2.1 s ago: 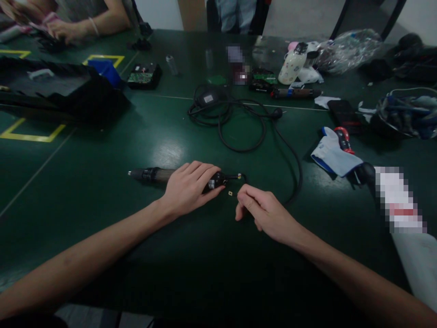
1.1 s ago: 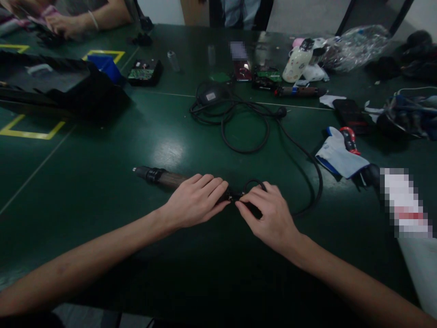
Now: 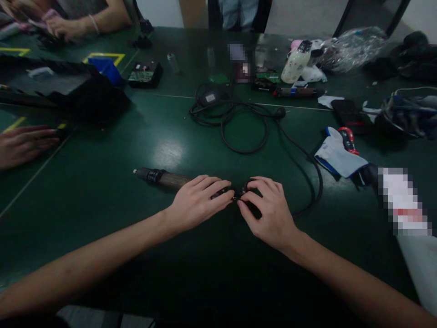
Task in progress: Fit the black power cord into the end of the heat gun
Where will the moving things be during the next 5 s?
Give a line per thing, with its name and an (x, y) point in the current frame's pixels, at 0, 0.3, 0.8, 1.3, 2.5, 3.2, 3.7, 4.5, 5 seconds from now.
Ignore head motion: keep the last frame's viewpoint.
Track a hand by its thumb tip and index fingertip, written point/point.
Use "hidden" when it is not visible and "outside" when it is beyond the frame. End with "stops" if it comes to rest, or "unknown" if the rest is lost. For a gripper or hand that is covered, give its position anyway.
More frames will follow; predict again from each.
right hand: (242, 202)/(241, 202) (244, 202)/(241, 203) (242, 200)/(241, 202) (245, 197)/(244, 198) (240, 199)/(237, 195) stops

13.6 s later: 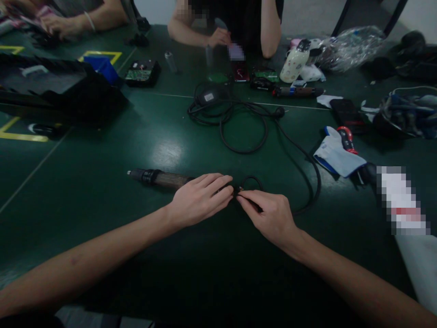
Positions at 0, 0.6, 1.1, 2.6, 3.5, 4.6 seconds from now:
left hand: (228, 199)/(232, 190) (229, 200)/(233, 191) (228, 200)/(233, 191) (228, 199)/(232, 190) (228, 199)/(231, 191) (240, 222)/(233, 216)
right hand: (241, 200)/(236, 195) (241, 200)/(236, 195) (241, 200)/(236, 195) (241, 200)/(236, 195) (241, 200)/(236, 195) (245, 218)/(241, 215)

